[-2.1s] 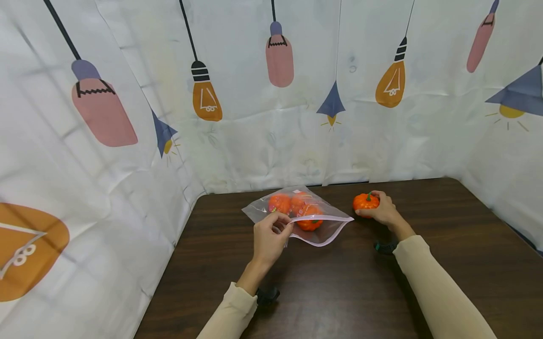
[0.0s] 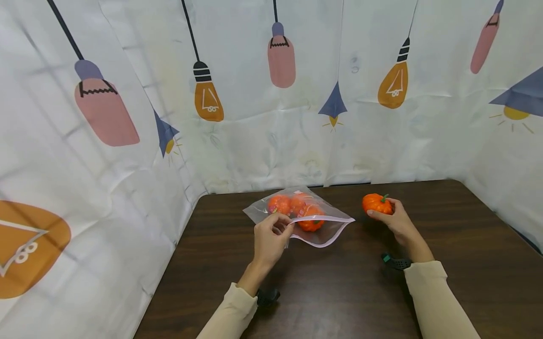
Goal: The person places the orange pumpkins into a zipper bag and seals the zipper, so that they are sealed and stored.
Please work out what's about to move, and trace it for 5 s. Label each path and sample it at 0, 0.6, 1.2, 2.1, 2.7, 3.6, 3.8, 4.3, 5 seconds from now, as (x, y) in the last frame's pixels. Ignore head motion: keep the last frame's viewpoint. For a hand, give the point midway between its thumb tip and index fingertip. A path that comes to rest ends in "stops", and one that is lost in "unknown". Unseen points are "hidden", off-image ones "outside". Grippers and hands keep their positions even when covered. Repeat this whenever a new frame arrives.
small orange pumpkin: (378, 204) (369, 196) (343, 208) (319, 246) (316, 235) (310, 225) (310, 225) (312, 217) (304, 214)
right hand: (373, 205) (364, 197) (338, 209) (312, 247) (307, 236) (301, 225) (301, 226) (305, 226) (301, 225)

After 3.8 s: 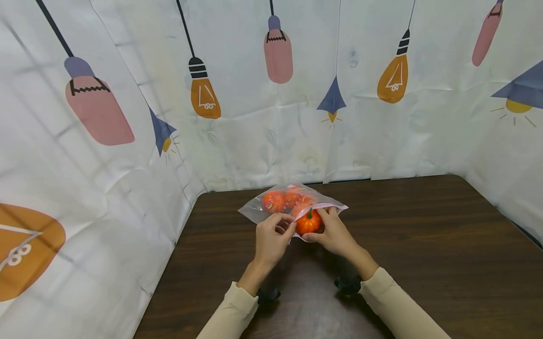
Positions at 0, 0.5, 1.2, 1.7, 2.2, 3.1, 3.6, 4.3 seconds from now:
small orange pumpkin: (309, 222) (311, 214) (303, 211) (288, 214) (288, 214) (297, 218) (302, 218) (301, 219)
left hand: (287, 224) (290, 226) (291, 226) (293, 229) (292, 228) (305, 246) (304, 255) (287, 263)
right hand: (300, 224) (304, 223) (300, 222) (293, 224) (304, 224) (332, 210) (339, 213) (327, 241)

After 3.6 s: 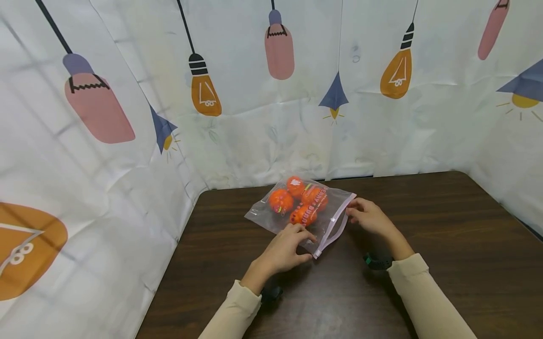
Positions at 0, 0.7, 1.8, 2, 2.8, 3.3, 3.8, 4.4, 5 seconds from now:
clear zipper bag with pink seal: (301, 210) (302, 212) (303, 210) (303, 210) (305, 212) (309, 213) (316, 210) stops
left hand: (307, 252) (290, 261) (307, 254) (308, 257) (306, 259) (304, 260) (296, 256) (287, 250) (279, 246)
right hand: (341, 210) (329, 238) (313, 246) (313, 248) (326, 238) (341, 228) (361, 220) (372, 217) (366, 223)

